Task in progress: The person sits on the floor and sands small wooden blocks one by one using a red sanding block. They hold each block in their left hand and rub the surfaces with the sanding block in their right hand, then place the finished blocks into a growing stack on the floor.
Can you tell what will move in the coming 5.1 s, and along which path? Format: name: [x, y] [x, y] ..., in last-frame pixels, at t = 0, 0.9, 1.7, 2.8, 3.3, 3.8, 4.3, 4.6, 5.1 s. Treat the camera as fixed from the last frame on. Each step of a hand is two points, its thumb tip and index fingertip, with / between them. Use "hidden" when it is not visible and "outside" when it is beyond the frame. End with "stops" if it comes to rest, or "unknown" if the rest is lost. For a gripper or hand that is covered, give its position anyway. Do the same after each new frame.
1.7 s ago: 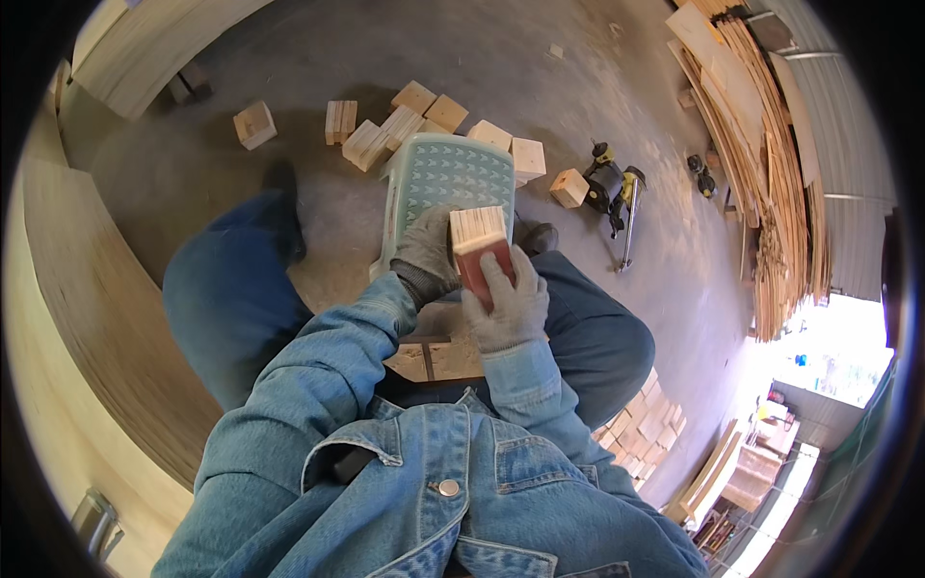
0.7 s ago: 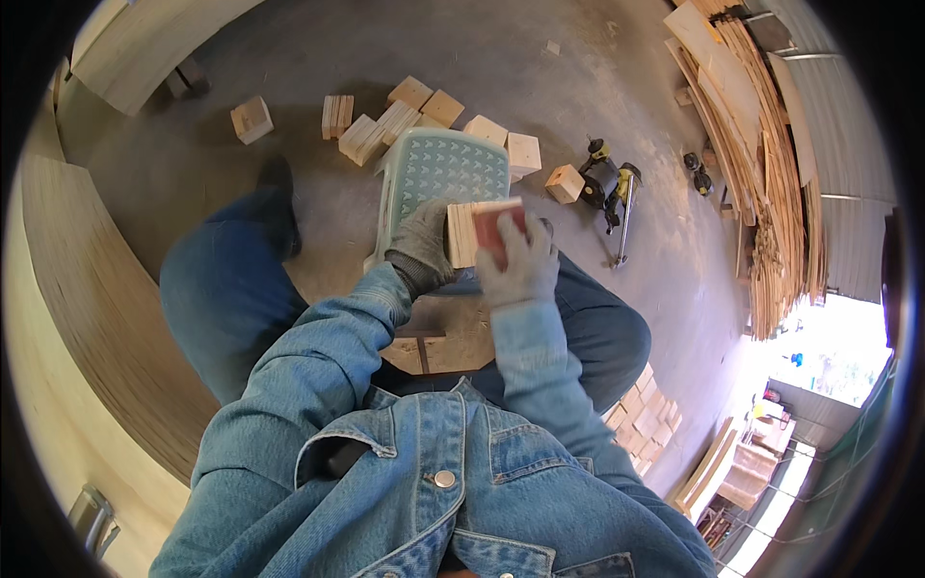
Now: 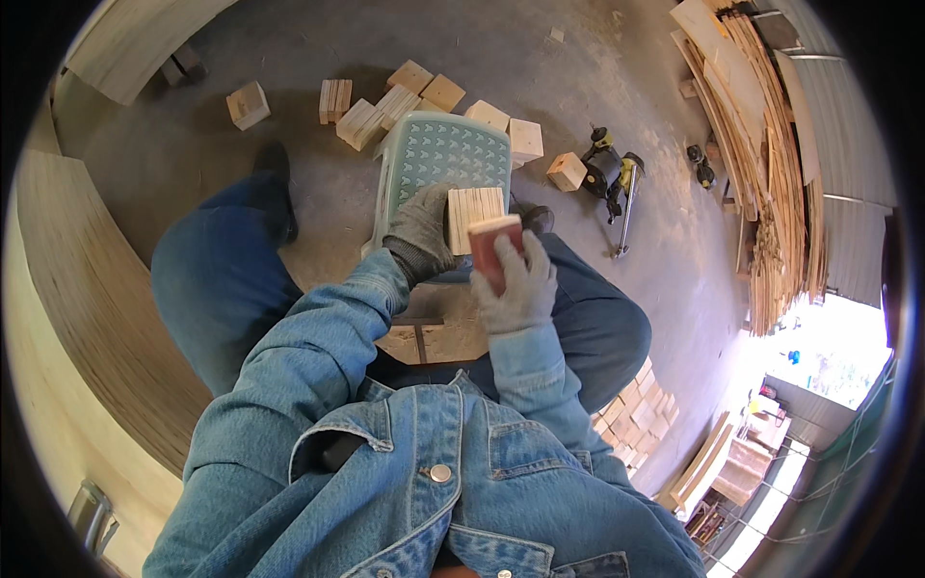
small layered wooden block: [476, 217] hidden [473, 214] [458, 177] [456, 181] [463, 186] [460, 191] stops
red sanding block: [497, 251] [464, 196] [518, 226] [500, 232] [510, 234] [534, 187] [508, 195] [525, 223] [518, 214]
left hand: [472, 241]/[462, 195] [469, 233]/[463, 197] [454, 251]/[427, 180] [446, 230]/[429, 174] [446, 222]/[430, 146] [450, 214]/[440, 156] [448, 219]/[441, 160] stops
right hand: [478, 281]/[502, 241] [451, 224]/[467, 184] [513, 218]/[522, 199] [494, 229]/[511, 204] [487, 254]/[527, 219] [508, 199]/[549, 172] [486, 215]/[517, 181] [502, 241]/[533, 211] [492, 234]/[520, 201]

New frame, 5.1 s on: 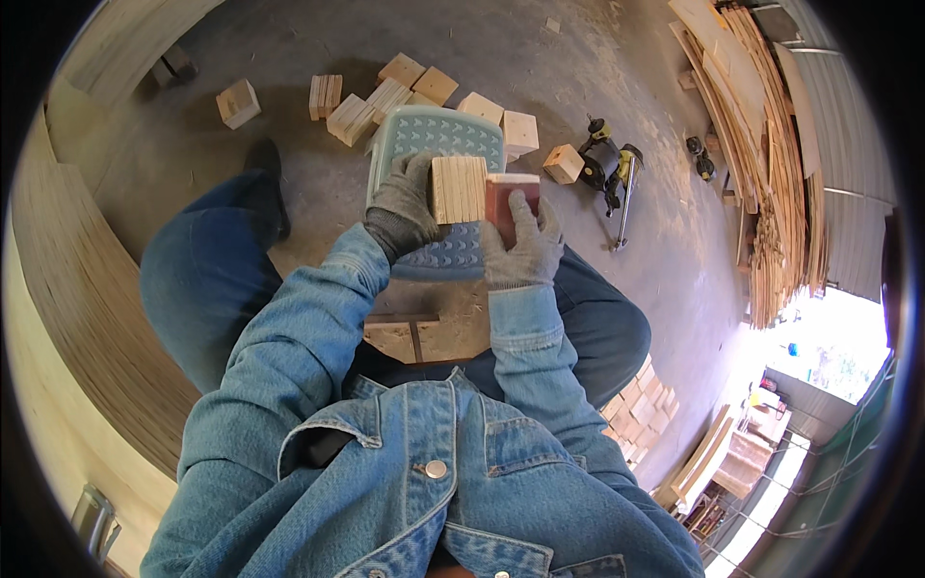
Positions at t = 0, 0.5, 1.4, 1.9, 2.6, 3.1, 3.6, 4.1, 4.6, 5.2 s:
red sanding block: [512, 210] [523, 175] [486, 203] [463, 226] [465, 214] [478, 246] [488, 196] [490, 145] [488, 158] [489, 174]
left hand: [445, 221]/[437, 158] [443, 222]/[435, 159] [457, 222]/[447, 162] [463, 215]/[443, 161] [467, 213]/[452, 163] [463, 217]/[449, 165] stops
right hand: [485, 231]/[514, 197] [499, 190]/[530, 160] [466, 228]/[489, 189] [447, 256]/[460, 215] [446, 242]/[463, 201] [458, 272]/[475, 232] [467, 222]/[492, 182] [471, 166]/[491, 131] [473, 176]/[490, 142] [473, 195]/[494, 159]

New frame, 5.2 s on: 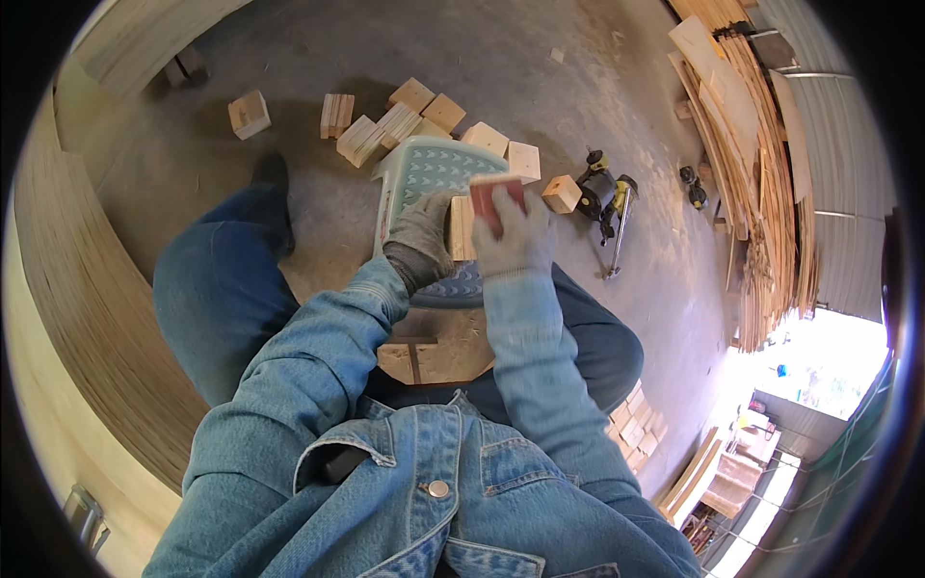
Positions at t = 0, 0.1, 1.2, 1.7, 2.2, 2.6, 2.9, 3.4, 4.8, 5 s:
small layered wooden block: [462, 228] [468, 226] [472, 221] [478, 224] [460, 230] [482, 226] [456, 237] [453, 237] [464, 246] [465, 245]
red sanding block: [497, 205] [504, 177] [491, 242] [487, 276] [492, 196] [540, 270] [519, 275] [482, 271] [489, 266] [492, 245]
left hand: [467, 250]/[457, 195] [465, 246]/[458, 194] [470, 254]/[457, 196] [472, 255]/[459, 198] [458, 249]/[453, 192] [465, 260]/[457, 192] [439, 275]/[441, 199] [442, 272]/[441, 205] [446, 275]/[453, 208] [446, 272]/[453, 206]
right hand: [482, 225]/[503, 192] [487, 194]/[508, 164] [473, 262]/[489, 226] [469, 306]/[486, 268] [476, 221]/[498, 185] [519, 271]/[550, 245] [503, 278]/[534, 250] [466, 294]/[493, 256] [484, 259]/[503, 229] [492, 236]/[501, 211]

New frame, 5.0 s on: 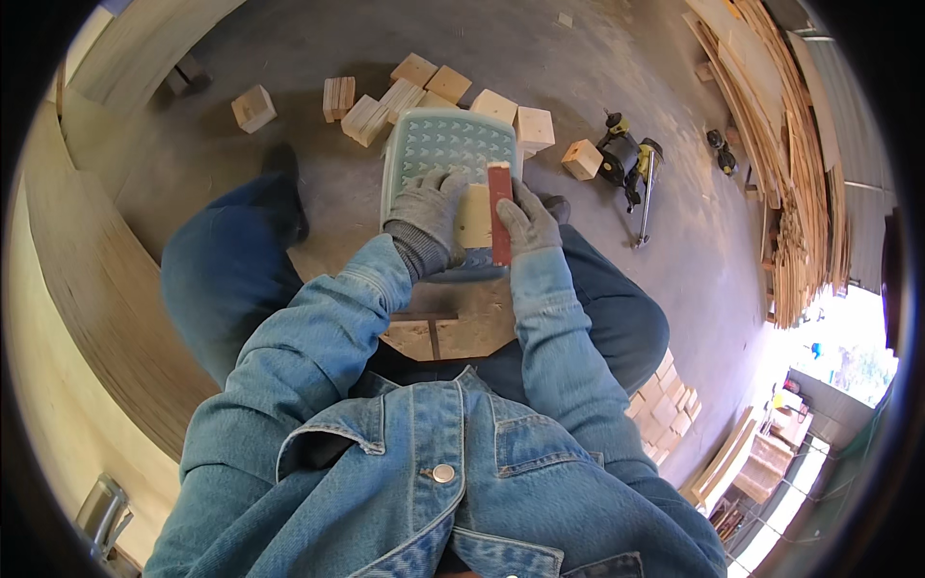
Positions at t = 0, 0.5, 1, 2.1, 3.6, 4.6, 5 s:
red sanding block: [500, 214] [505, 221] [505, 232] [524, 258] [505, 248] [529, 259] [505, 256]
right hand: [499, 203]/[508, 178] [506, 209]/[512, 187] [505, 219]/[512, 191] [517, 256]/[539, 226] [487, 270]/[508, 233] [528, 252]/[543, 225] [509, 244]/[510, 224]

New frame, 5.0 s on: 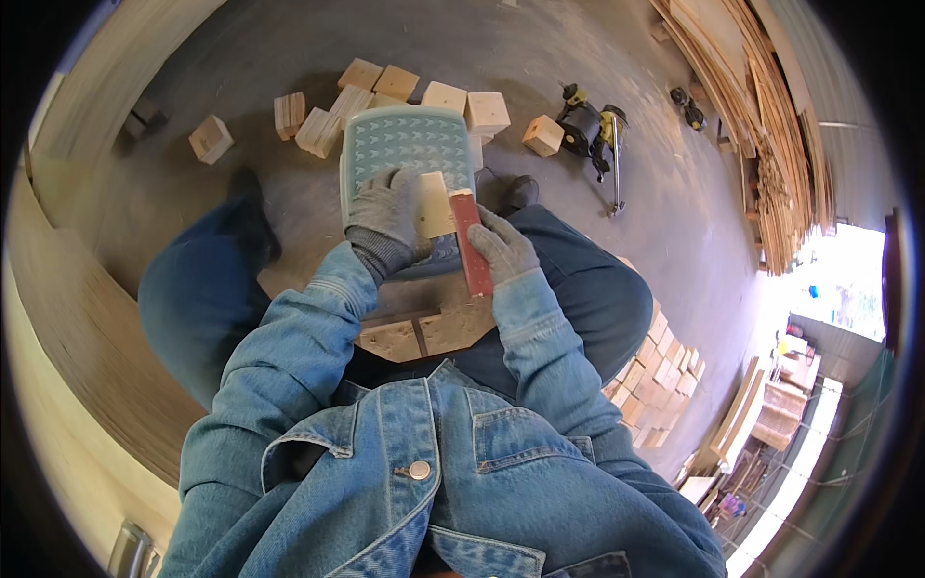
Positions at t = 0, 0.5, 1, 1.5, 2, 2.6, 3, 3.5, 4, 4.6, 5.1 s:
small layered wooden block: [432, 205] [425, 205] [422, 202] [421, 202] [397, 206] [366, 209] [366, 204] [372, 208] [370, 218] [397, 200] [388, 210]
red sanding block: [471, 243] [470, 246] [478, 243] [459, 253] [463, 226] [440, 220] [398, 220] [429, 199] [432, 200] [457, 208] [454, 209]
left hand: [423, 238]/[409, 171] [417, 237]/[403, 172] [415, 239]/[406, 167] [418, 236]/[408, 170] [392, 245]/[372, 171] [377, 253]/[343, 185] [374, 251]/[339, 179] [373, 255]/[345, 180] [361, 211]/[339, 190] [392, 233]/[364, 161] [413, 252]/[369, 173]
right hand: [472, 230]/[472, 210] [476, 231]/[472, 208] [487, 230]/[481, 209] [464, 234]/[463, 220] [470, 215]/[470, 202] [447, 216]/[463, 195] [408, 264]/[418, 215] [427, 240]/[447, 194] [430, 236]/[454, 192] [450, 227]/[481, 189] [448, 224]/[478, 189]

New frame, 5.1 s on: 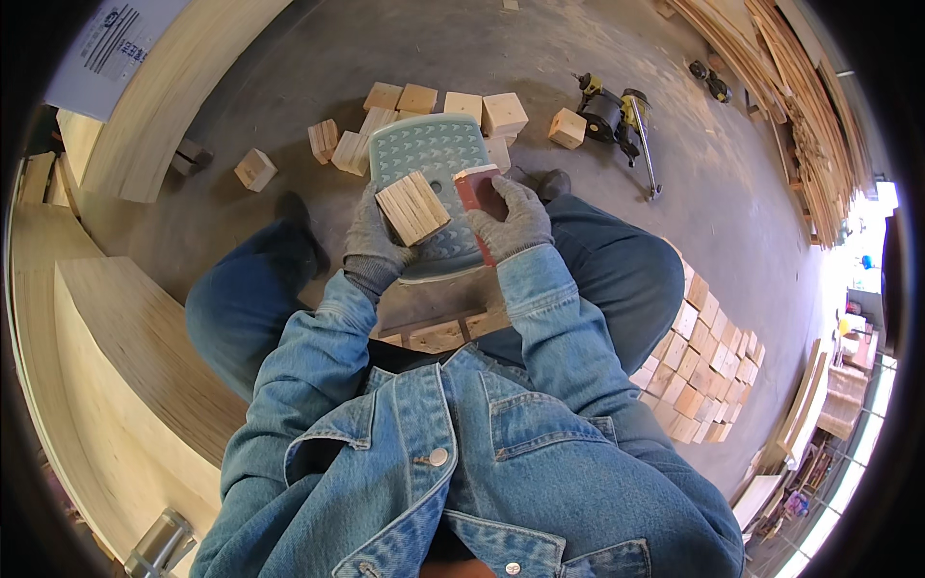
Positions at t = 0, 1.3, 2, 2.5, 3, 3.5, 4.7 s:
small layered wooden block: [412, 210] [416, 207] [351, 172] [398, 177] [444, 163] [729, 241] [580, 300]
red sanding block: [481, 207] [499, 195] [463, 216] stops
left hand: [438, 245]/[392, 179] [440, 239]/[408, 186] [345, 191]/[343, 179] [383, 193]/[403, 171] [384, 197]/[420, 182] [363, 192]/[380, 186] [372, 214]/[374, 209]
right hand: [470, 217]/[495, 182] [486, 203]/[509, 169] [459, 218]/[480, 180] [420, 243]/[463, 153] [432, 209]/[490, 142] [731, 265]/[736, 258] [585, 313]/[579, 313]

